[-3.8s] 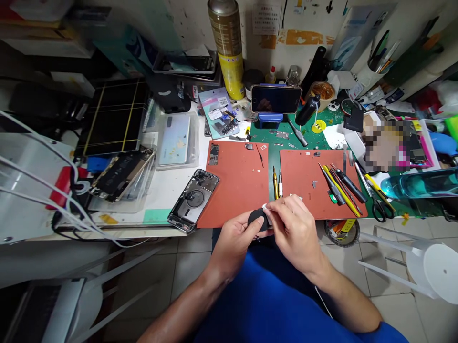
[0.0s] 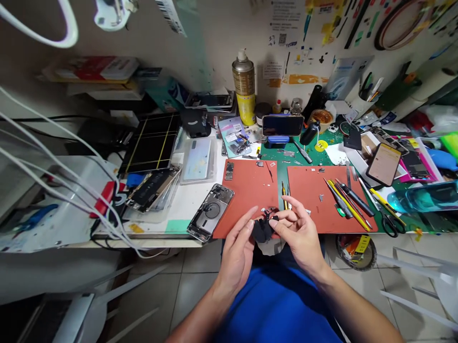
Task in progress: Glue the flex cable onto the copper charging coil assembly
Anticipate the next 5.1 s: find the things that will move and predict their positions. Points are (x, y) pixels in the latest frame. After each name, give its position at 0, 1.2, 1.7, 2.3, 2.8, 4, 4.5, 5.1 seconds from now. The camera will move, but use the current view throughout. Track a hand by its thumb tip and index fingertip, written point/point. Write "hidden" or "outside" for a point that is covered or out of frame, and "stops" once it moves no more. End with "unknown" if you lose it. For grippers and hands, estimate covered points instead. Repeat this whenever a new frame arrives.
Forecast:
black-backed copper charging coil assembly with flex cable: (263, 228) (249, 220) (249, 221) (249, 222) (247, 223) (252, 218) stops
left hand: (253, 220)/(256, 207) (248, 209)/(241, 198) (248, 209)/(240, 197) (247, 211)/(241, 197) (246, 213)/(240, 199) (249, 207)/(245, 200) (247, 204)/(239, 196) (244, 211)/(238, 198)
right hand: (273, 221)/(282, 198) (247, 208)/(251, 192) (247, 208)/(252, 192) (247, 209)/(252, 192) (245, 210)/(252, 193) (253, 206)/(256, 194) (272, 213)/(266, 207) (271, 215)/(261, 211)

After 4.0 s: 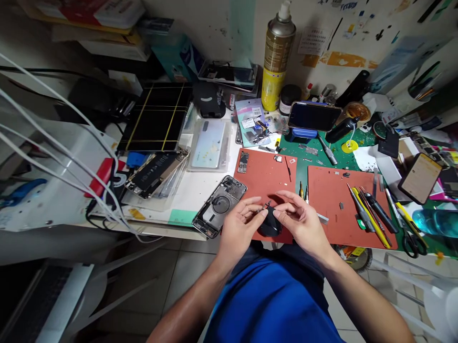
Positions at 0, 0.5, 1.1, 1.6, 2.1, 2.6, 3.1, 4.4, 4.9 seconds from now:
black-backed copper charging coil assembly with flex cable: (269, 222) (265, 218) (263, 217) (264, 216) (264, 212) (264, 212) (264, 212) (262, 210) (262, 209)
left hand: (268, 210)/(261, 199) (265, 205)/(253, 193) (259, 211)/(253, 195) (262, 222)/(262, 201) (272, 230)/(278, 223) (271, 228)/(277, 223) (270, 227)/(276, 224) (265, 226)/(269, 222) (265, 219)/(264, 221)
right hand: (274, 210)/(275, 194) (291, 218)/(284, 210) (288, 220)/(277, 213) (293, 219)/(280, 220) (284, 217)/(277, 217) (281, 217)/(275, 214) (279, 217)/(273, 211) (271, 215)/(268, 207) (269, 216)/(263, 219)

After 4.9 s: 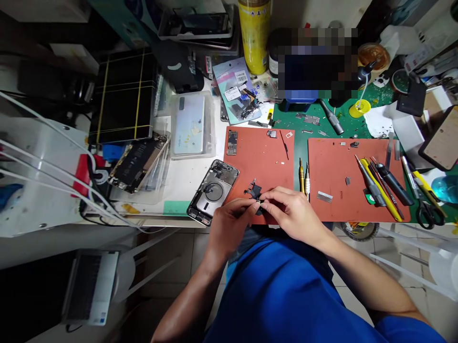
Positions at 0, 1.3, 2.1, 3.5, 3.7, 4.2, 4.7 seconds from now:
left hand: (260, 204)/(260, 206) (255, 203)/(256, 215) (255, 201)/(254, 215) (259, 204)/(258, 209) (263, 205)/(264, 209) (269, 208)/(270, 207) (277, 212)/(277, 206)
right hand: (264, 201)/(258, 204) (265, 201)/(257, 207) (267, 204)/(260, 208) (367, 146)/(364, 151) (377, 135)/(367, 138) (369, 130)/(361, 127) (387, 135)/(378, 130)

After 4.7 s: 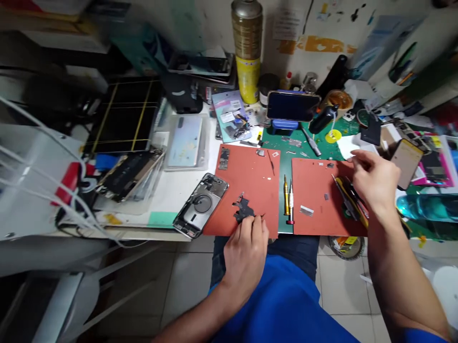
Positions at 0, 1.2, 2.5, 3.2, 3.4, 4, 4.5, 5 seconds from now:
left hand: (261, 224)/(261, 219) (235, 209)/(232, 197) (239, 234)/(243, 225) (253, 230)/(256, 217) (253, 225)/(259, 216) (255, 231)/(259, 217) (252, 233)/(256, 216) (250, 233)/(253, 218)
right hand: (351, 160)/(345, 155) (245, 192)/(241, 199) (246, 218)/(251, 209) (259, 236)/(265, 218) (259, 240)/(261, 224) (265, 239)/(250, 233) stops

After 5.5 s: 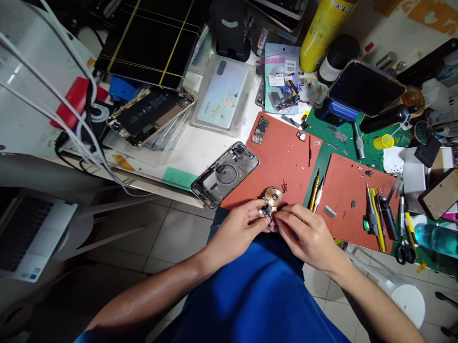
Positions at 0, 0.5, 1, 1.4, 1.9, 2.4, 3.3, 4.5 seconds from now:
left hand: (276, 219)/(279, 204) (275, 219)/(278, 206) (276, 218)/(277, 205) (273, 218)/(276, 204) (271, 217)/(275, 203) (270, 217)/(275, 201) (268, 216)/(275, 199) (266, 217)/(273, 205)
right hand: (282, 224)/(272, 219) (282, 227)/(271, 217) (280, 221)/(286, 215) (278, 221)/(280, 214) (273, 220)/(274, 216) (273, 219)/(268, 221) (268, 212)/(269, 223) (274, 234)/(267, 222)

